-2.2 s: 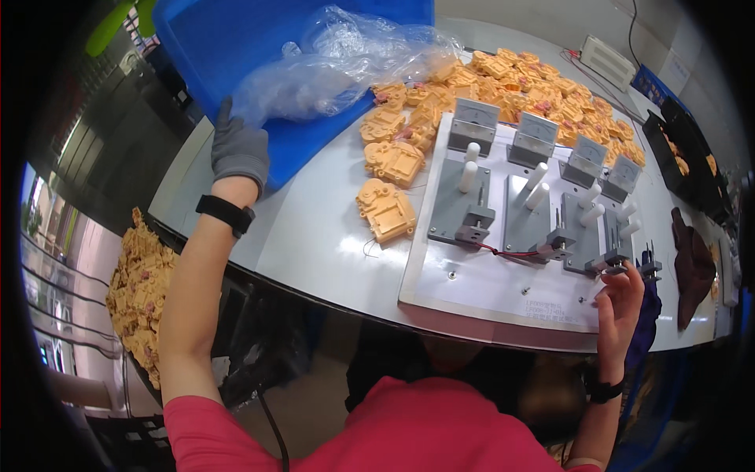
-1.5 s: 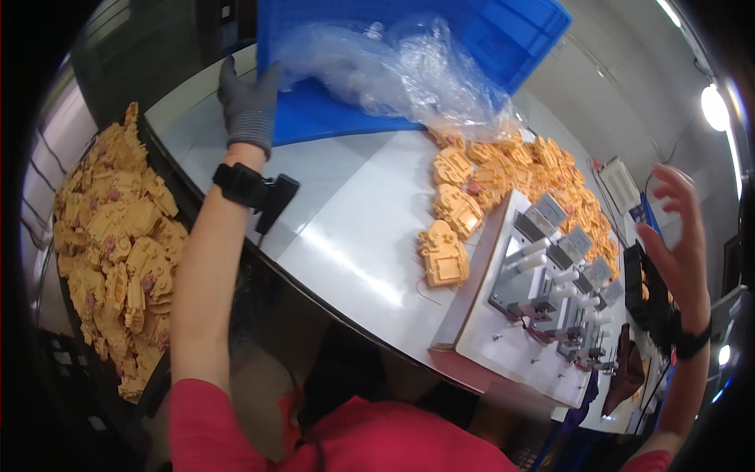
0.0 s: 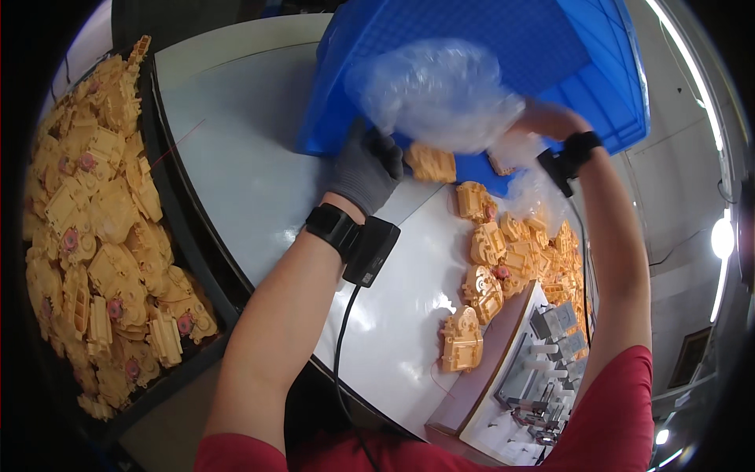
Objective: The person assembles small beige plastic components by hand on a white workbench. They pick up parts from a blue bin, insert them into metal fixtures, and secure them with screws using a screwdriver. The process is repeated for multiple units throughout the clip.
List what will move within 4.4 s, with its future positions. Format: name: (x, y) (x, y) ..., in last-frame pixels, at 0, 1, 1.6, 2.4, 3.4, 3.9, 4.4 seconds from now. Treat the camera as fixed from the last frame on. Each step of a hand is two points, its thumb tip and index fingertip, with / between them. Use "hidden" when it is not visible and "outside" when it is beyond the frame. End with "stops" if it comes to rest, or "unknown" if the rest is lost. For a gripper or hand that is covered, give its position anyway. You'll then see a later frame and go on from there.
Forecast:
blue plastic bin: (472, 77) (476, 101) (473, 83) (495, 44) (481, 37) (452, 34) (438, 87)
clear plastic bag: (454, 106) (499, 106) (419, 82) (466, 70) stops
left hand: (359, 121)/(385, 126) (369, 121)/(392, 121) (385, 131)/(397, 122) (400, 151)/(412, 168) (420, 130)/(420, 115) (405, 134)/(400, 122) (411, 161)/(416, 143)
right hand: (505, 135)/(501, 119) (563, 111)/(557, 97) (417, 135)/(420, 111) outside (432, 152)/(431, 112) (442, 94)/(448, 74) (437, 73)/(442, 42)

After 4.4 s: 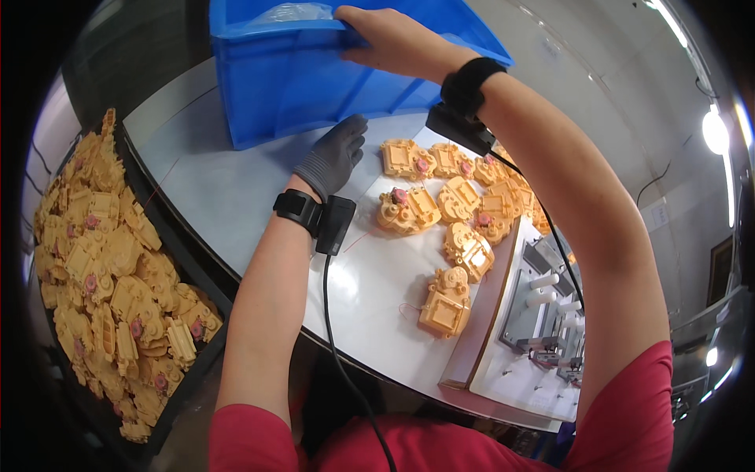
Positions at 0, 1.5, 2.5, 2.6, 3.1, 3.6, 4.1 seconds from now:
blue plastic bin: (342, 65) (499, 211) stops
beige plastic gearbox housing: (445, 302) (445, 302) (445, 302) (445, 302) (420, 311) (476, 380) (485, 371)
left hand: (357, 138)/(360, 121) (401, 136)/(402, 126) (397, 347)/(436, 279) (393, 345)/(437, 280) (402, 321)/(407, 284) (476, 385)/(448, 325) (473, 389)/(453, 315)
right hand: (341, 54)/(337, 26) (573, 434)/(578, 423) (506, 434)/(507, 429) (506, 433)/(507, 428) (501, 433)/(501, 428) (524, 399)/(546, 376) (522, 374)/(547, 345)

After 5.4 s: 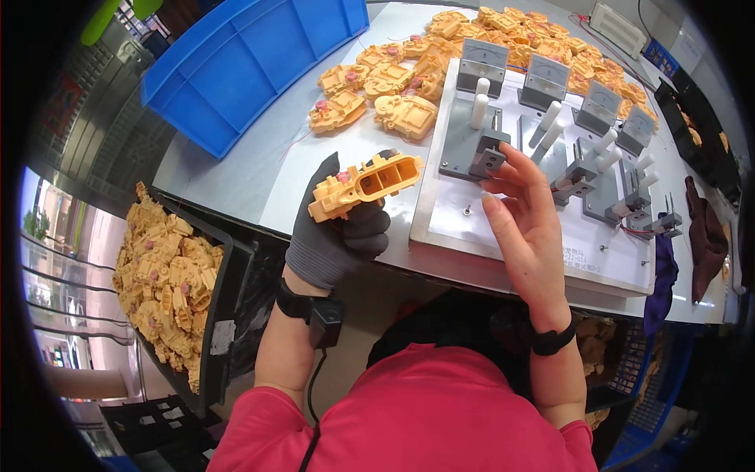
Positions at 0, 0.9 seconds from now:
beige plastic gearbox housing: (365, 186) (373, 200)
left hand: (338, 159)/(373, 182) (345, 163)/(402, 166)

